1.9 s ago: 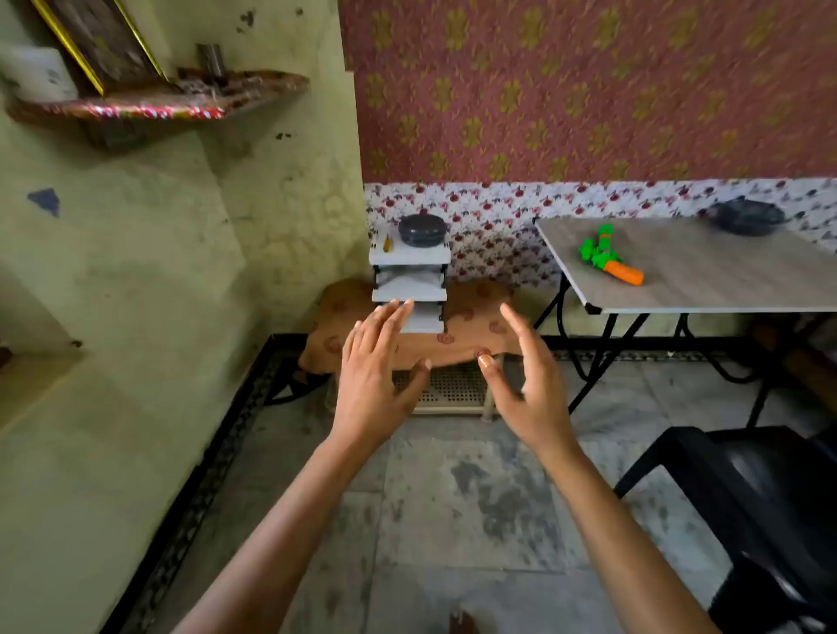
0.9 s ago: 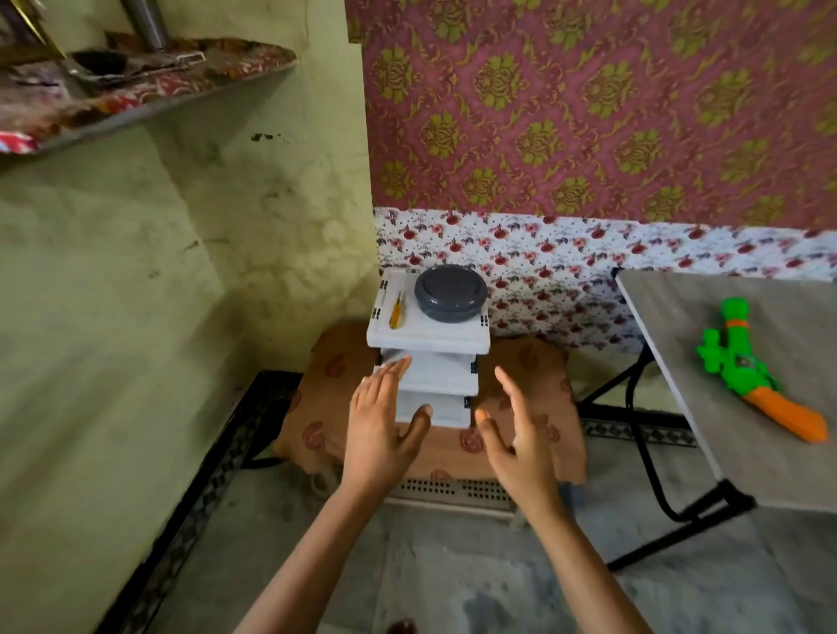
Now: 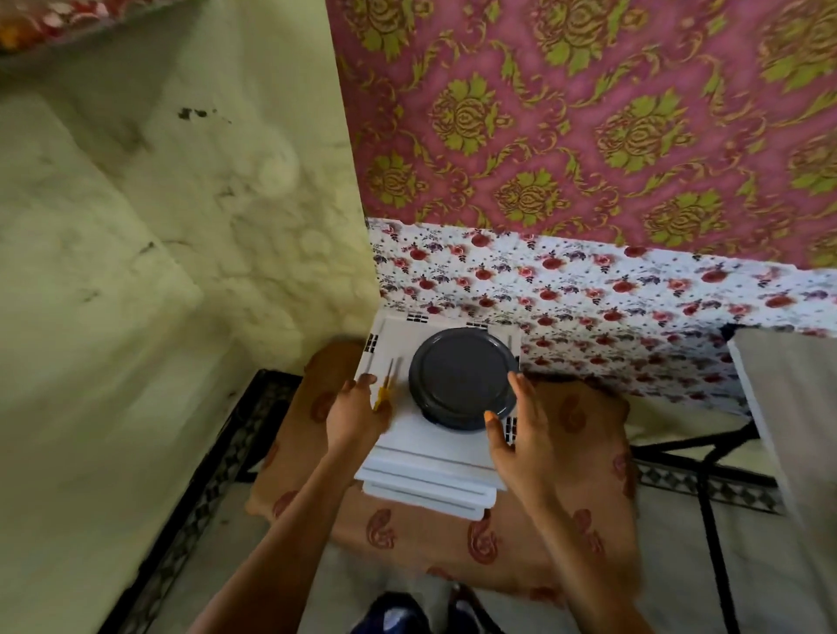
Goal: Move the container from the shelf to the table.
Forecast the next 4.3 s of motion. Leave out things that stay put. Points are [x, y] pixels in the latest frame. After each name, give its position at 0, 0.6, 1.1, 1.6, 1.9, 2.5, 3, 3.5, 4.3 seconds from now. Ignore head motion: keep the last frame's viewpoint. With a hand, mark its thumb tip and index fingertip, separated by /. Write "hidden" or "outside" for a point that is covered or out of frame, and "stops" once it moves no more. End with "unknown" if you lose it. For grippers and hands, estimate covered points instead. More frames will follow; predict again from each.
small round dark grey lidded container: [463, 378] [463, 378] [464, 379] [476, 390] [561, 438] outside outside outside outside
small yellow screwdriver: [385, 388] [360, 355] [402, 352] [419, 359] [486, 388] [736, 560] outside outside outside
left hand: [386, 395]/[374, 375] [361, 367]/[372, 370] [418, 353]/[415, 350] [434, 366]/[436, 360] [512, 404]/[513, 397] [829, 633]/[803, 598] outside outside outside
right hand: [485, 410]/[508, 373] [490, 392]/[523, 363] [497, 393]/[512, 377] [514, 405]/[533, 391] [619, 450]/[644, 431] outside outside outside outside

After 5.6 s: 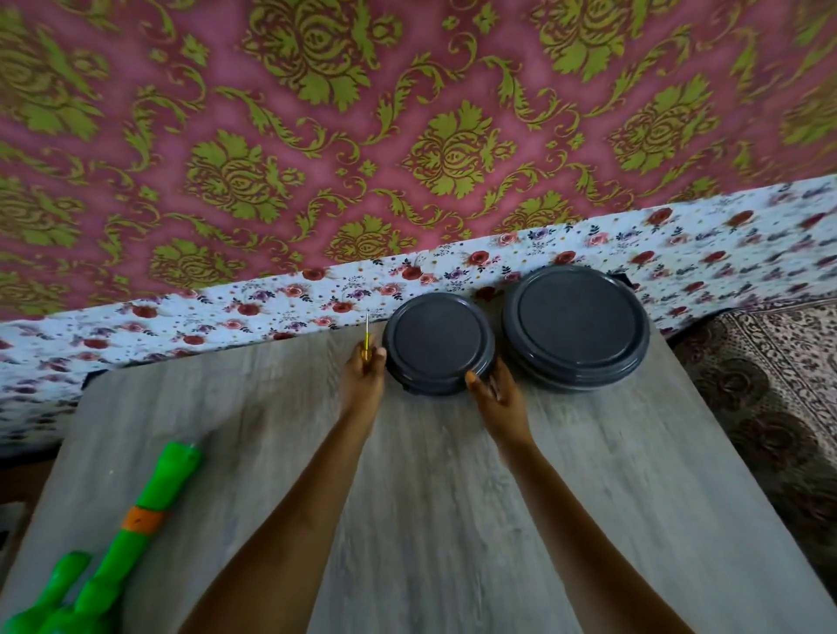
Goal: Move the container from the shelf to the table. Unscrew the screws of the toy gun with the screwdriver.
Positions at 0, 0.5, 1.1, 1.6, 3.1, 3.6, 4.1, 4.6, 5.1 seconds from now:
small round dark grey lidded container: [439, 342] [456, 337] stops
small yellow screwdriver: [366, 348] [314, 495] [290, 615] outside outside outside outside outside outside
green and orange toy gun: [98, 588] [98, 588] [98, 588] [98, 588] [228, 616] [367, 599] [303, 518] [348, 513] [368, 502]
left hand: [380, 347]/[381, 341] [324, 510]/[332, 506] outside/[284, 610] outside/[288, 631] outside outside outside/[253, 625] outside/[250, 631] outside
right hand: [465, 377]/[481, 353] [412, 522]/[439, 477] outside/[382, 592] outside/[373, 607] outside outside outside/[349, 606] outside outside/[319, 631]

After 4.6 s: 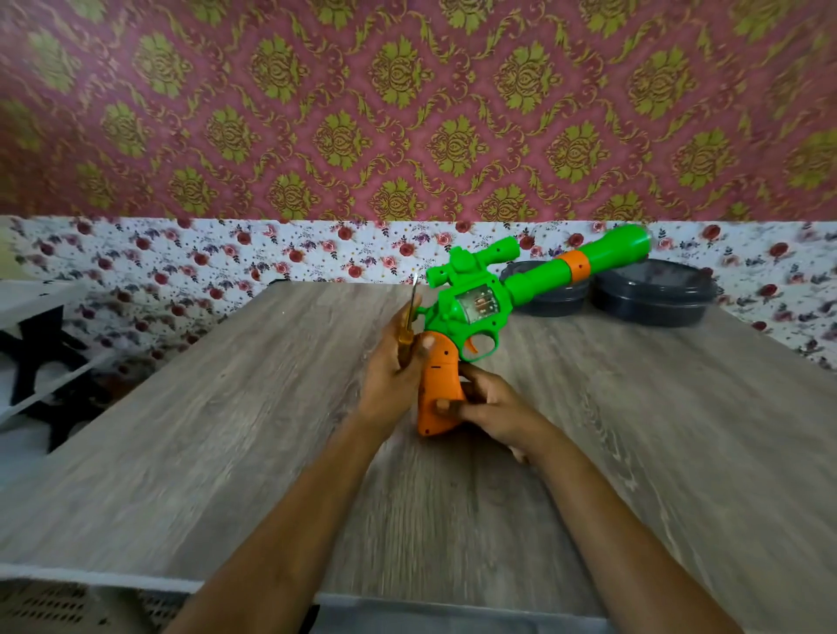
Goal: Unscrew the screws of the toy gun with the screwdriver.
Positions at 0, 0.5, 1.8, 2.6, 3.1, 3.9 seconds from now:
small yellow screwdriver: [407, 327] [404, 368] [412, 384] [424, 395] [409, 402] [415, 396]
green and orange toy gun: [479, 303] [496, 299] stops
left hand: [431, 333]/[420, 297] [394, 383]/[388, 384] [410, 384]/[384, 323] [408, 390]/[417, 338] [431, 396]/[408, 374] [437, 399]/[417, 360]

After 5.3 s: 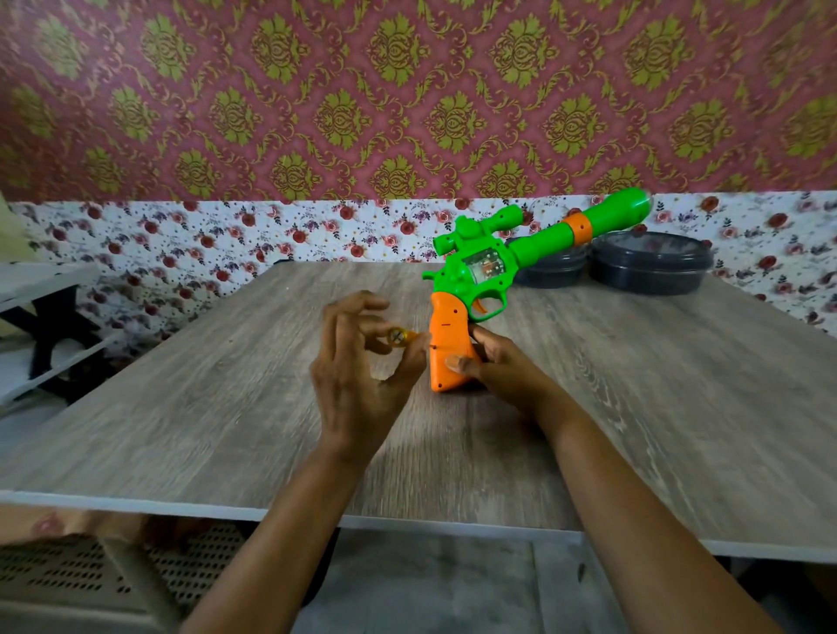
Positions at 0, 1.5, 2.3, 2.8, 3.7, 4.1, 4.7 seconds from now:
small yellow screwdriver: [403, 337] [424, 324] [411, 340] [417, 338] [424, 324] [414, 332] [418, 331]
left hand: [423, 326]/[390, 318] [411, 322]/[409, 285] [419, 326]/[416, 293] [402, 334]/[419, 292] [412, 325]/[411, 289] [418, 327]/[407, 306] [420, 328]/[392, 315]

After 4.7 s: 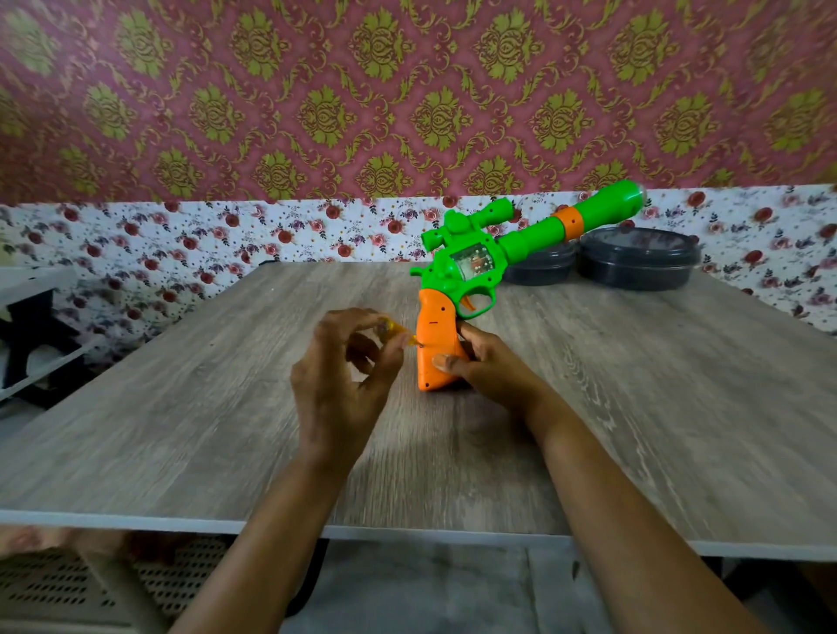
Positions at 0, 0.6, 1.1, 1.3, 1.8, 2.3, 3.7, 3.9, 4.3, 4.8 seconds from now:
left hand: [401, 329]/[372, 316] [388, 323]/[372, 323] [389, 326]/[384, 310] [392, 324]/[376, 327] [398, 331]/[398, 321] [402, 330]/[399, 305] [415, 339]/[404, 294] [400, 331]/[392, 277] [420, 342]/[390, 314] [426, 344]/[413, 308]

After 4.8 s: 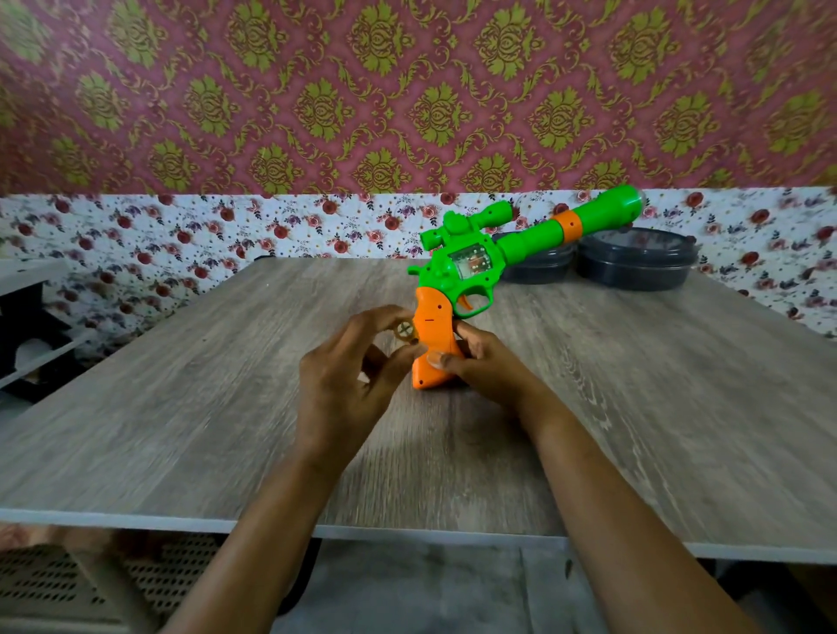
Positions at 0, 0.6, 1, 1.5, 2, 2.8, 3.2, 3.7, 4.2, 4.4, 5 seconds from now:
small yellow screwdriver: [407, 332] [392, 331] [385, 343] [387, 329] [381, 340] [377, 323] [310, 320] [383, 351] [386, 373] stops
green and orange toy gun: [472, 261] [472, 262] [472, 262] [473, 263] [473, 261] [474, 262] [474, 241] [389, 222] [324, 279] [324, 271] [342, 253]
left hand: [422, 341]/[409, 305] [386, 327]/[383, 272] [407, 338]/[381, 326] [385, 328]/[381, 275] [406, 333]/[380, 323] [375, 315]/[347, 310] [320, 282]/[318, 288] [399, 332]/[417, 319] stops
right hand: [431, 355]/[427, 321] [429, 353]/[427, 321] [430, 356]/[426, 323] [428, 354]/[426, 323] [430, 355]/[426, 323] [432, 356]/[427, 324] [430, 342]/[423, 302] [421, 319]/[412, 273] [419, 344]/[396, 285] [417, 339]/[399, 283] [422, 336]/[412, 286]

